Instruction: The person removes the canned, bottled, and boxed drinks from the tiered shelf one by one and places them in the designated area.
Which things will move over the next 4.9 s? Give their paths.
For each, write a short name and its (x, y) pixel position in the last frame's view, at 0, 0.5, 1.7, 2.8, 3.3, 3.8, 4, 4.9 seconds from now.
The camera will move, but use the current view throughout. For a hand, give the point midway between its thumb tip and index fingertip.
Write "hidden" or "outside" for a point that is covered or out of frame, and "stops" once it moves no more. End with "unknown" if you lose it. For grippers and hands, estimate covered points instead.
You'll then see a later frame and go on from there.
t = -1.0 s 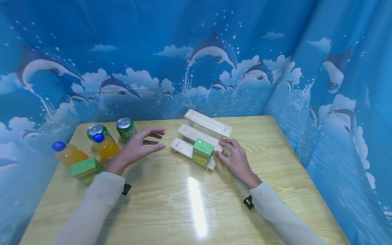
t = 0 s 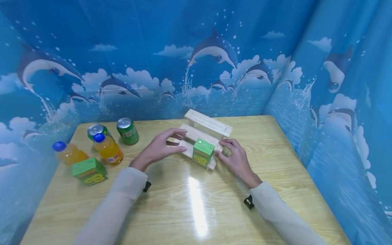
green juice box: (203, 152) (203, 152) (204, 153) (197, 150) (191, 148) (180, 147) (173, 146) (152, 145)
left hand: (186, 140) (195, 144) (206, 148) (200, 145) (192, 142) (181, 141) (174, 140) (152, 137)

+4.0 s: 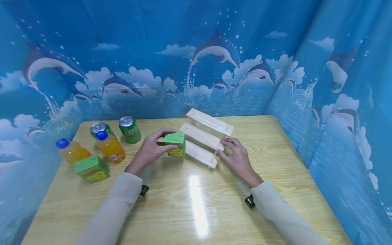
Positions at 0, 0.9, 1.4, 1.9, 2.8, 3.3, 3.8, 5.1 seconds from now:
green juice box: (175, 145) (154, 144) (144, 145) (134, 149) (128, 155) stops
left hand: (176, 138) (154, 136) (143, 138) (132, 142) (126, 148) stops

